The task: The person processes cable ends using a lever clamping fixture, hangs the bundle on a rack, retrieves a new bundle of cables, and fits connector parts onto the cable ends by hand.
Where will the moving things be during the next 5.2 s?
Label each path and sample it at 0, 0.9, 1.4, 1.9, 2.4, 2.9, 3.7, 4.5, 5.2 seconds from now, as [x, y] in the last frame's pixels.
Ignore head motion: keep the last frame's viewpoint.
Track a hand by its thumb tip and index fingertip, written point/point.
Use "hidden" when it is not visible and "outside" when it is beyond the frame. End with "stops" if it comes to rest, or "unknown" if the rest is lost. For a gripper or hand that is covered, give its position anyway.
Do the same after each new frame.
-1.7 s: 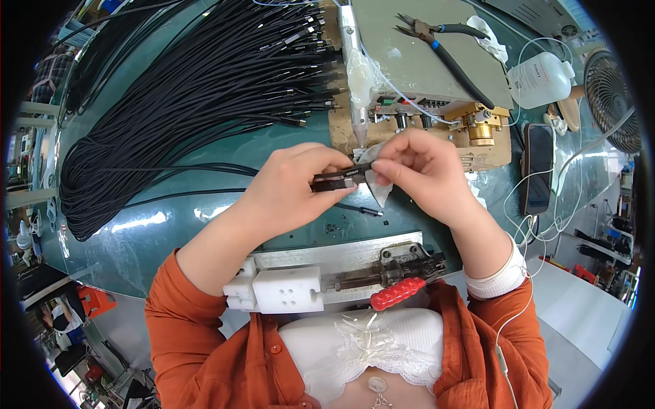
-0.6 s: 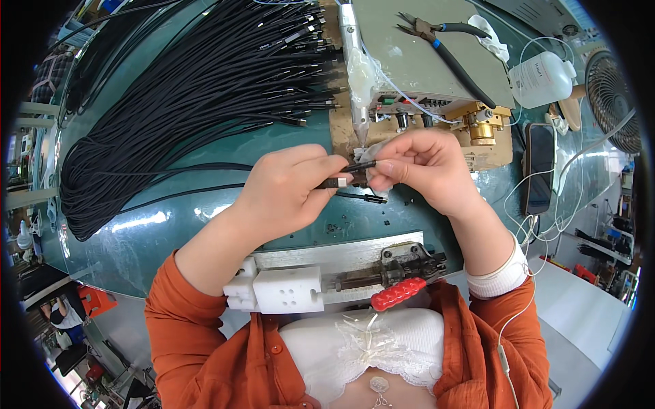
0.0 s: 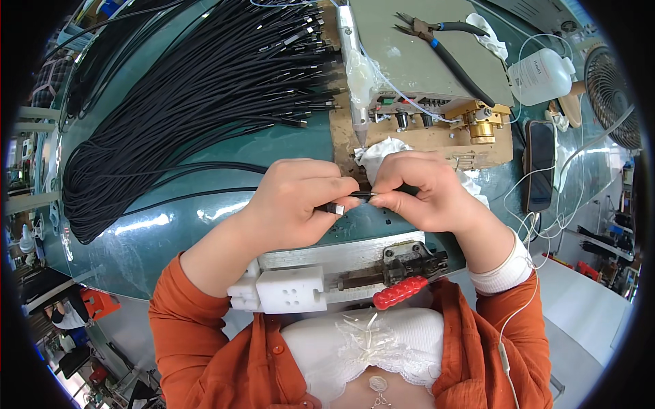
small bunch of black cables: [242, 168] [242, 172] [239, 172] [240, 171] [243, 171] [222, 191] [303, 245] stops
small bunch of black cables: hidden hidden hidden hidden hidden hidden [222, 150] [239, 187] [238, 178]
left hand: [345, 204]/[351, 193] [350, 191]/[351, 176] [340, 168]/[339, 154] [342, 170]/[343, 152] [350, 197]/[354, 180] [335, 239]/[326, 215] [233, 154]/[225, 142] [340, 206]/[356, 182] [315, 182]/[340, 146]
right hand: [374, 202]/[386, 196] [380, 184]/[382, 174] [378, 150]/[379, 148] [379, 159]/[378, 150] [380, 197]/[382, 187] [384, 237]/[381, 213] [383, 214]/[379, 197] [390, 206]/[383, 195] [380, 153]/[376, 146]

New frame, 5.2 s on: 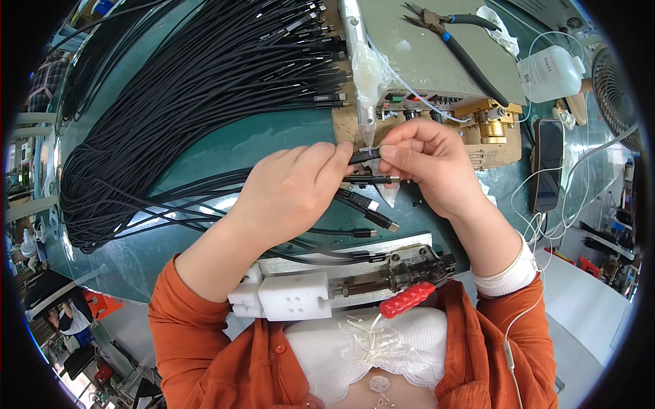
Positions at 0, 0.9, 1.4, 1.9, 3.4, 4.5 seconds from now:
small bunch of black cables: [235, 182] [233, 186] [237, 190] [237, 185] [244, 193] [234, 188]
left hand: [317, 183]/[344, 146] [328, 199]/[344, 178] [344, 213]/[357, 190] [343, 174]/[347, 157] [353, 207]/[356, 192] [330, 175]/[347, 150]
right hand: [387, 153]/[382, 145] [391, 179]/[393, 174] [384, 209]/[390, 197] [385, 160]/[385, 155] [381, 204]/[390, 195] [385, 154]/[384, 151]

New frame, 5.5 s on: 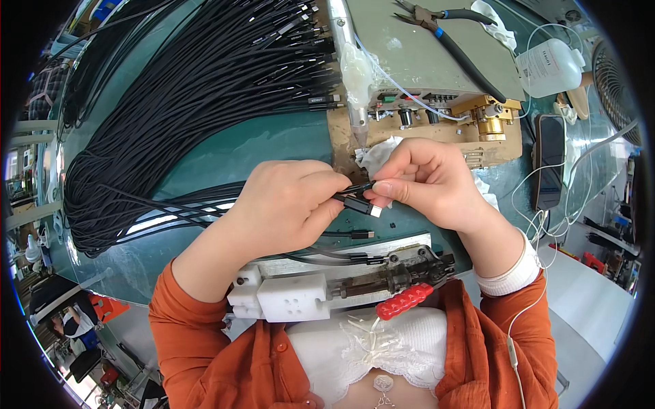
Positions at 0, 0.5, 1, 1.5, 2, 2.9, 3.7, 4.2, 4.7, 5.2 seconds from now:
small bunch of black cables: [229, 194] [237, 198] [233, 201] [234, 200] [230, 204] [235, 206] [230, 200] [229, 199] [226, 208] [221, 220]
left hand: [332, 205]/[341, 190] [352, 222]/[354, 210] [351, 217]/[361, 197] [349, 188]/[348, 180] [350, 182]/[348, 167] [349, 217]/[348, 208] [335, 167]/[329, 163] [337, 168]/[334, 155] [344, 185]/[343, 177] [348, 217]/[353, 203]
right hand: [381, 188]/[378, 183] [380, 221]/[393, 212] [381, 221]/[374, 213] [376, 184]/[381, 184] [375, 173]/[378, 171] [370, 221]/[367, 209] [382, 156]/[379, 152] [384, 162]/[382, 153] [382, 173]/[382, 170] [383, 217]/[391, 210]

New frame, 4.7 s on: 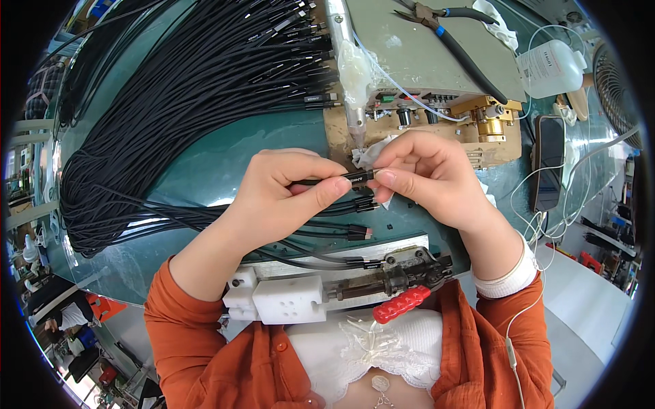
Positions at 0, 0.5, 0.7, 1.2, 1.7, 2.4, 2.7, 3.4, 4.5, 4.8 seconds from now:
small bunch of black cables: [220, 212] [216, 223] [268, 213] [209, 225] [217, 220] [222, 213] [224, 211] [223, 212] [199, 230] [199, 230]
small bunch of black cables: hidden hidden hidden hidden hidden hidden hidden hidden [217, 129] [153, 86]
left hand: [341, 188]/[340, 179] [345, 221]/[350, 207] [296, 208]/[296, 192] [314, 221]/[314, 208] [352, 208]/[350, 196] [344, 170]/[344, 156] [344, 174]/[346, 160] [344, 187]/[344, 175] [230, 134]/[230, 115] [167, 77]/[153, 81]
right hand: [381, 176]/[380, 172] [381, 221]/[389, 213] [390, 256]/[393, 238] [380, 231]/[384, 209] [380, 207]/[386, 201] [379, 151]/[372, 146] [380, 157]/[373, 152] [377, 181]/[378, 174] [381, 257]/[382, 245] [375, 258]/[377, 246]

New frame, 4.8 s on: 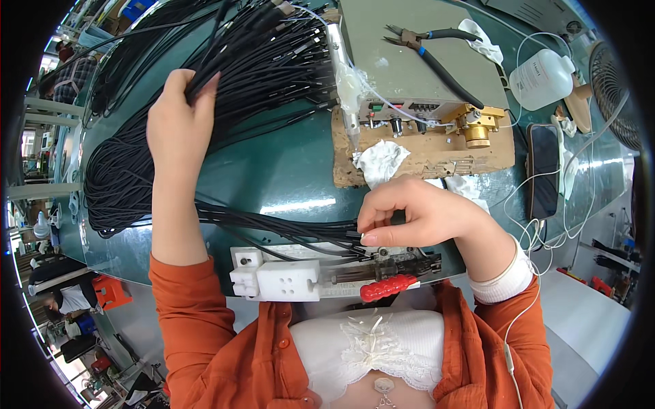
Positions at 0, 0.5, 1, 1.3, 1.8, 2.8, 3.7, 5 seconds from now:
small bunch of black cables: [196, 87] [242, 167] [252, 166] [249, 164] [249, 164] [250, 168] stops
left hand: [209, 81]/[196, 83] [322, 197]/[346, 171] [321, 191]/[342, 165] [321, 182]/[344, 153] [317, 184]/[344, 156] [322, 207]/[347, 182] [337, 175]/[339, 160] [346, 199]/[347, 184]
right hand: [367, 241]/[370, 234] [384, 202]/[376, 184] [377, 168]/[376, 163] [378, 156]/[375, 152] [379, 165]/[378, 156] [377, 193]/[363, 182] [376, 156]/[373, 154] [370, 193]/[375, 185]

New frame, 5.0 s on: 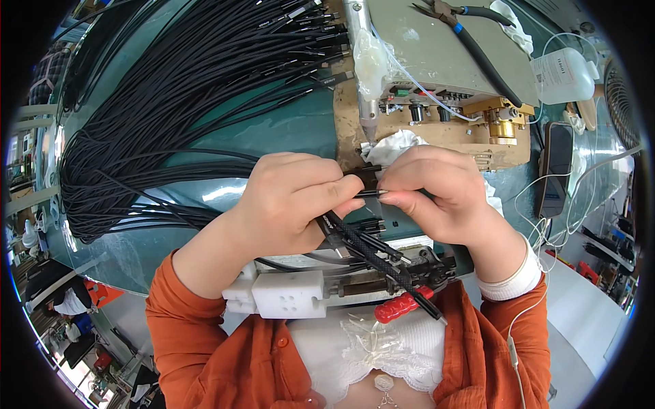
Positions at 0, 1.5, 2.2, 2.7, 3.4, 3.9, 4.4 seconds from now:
left hand: [354, 203]/[357, 186] [341, 170]/[350, 146] [351, 195]/[353, 176] [354, 199]/[366, 180] [347, 180]/[349, 165] [325, 172]/[349, 148] [341, 168]/[346, 152]
right hand: [384, 197]/[391, 188] [388, 158]/[387, 148] [392, 189]/[390, 179] [398, 235]/[398, 207] [383, 169]/[386, 166] [387, 149]/[381, 145] [389, 160]/[384, 151]

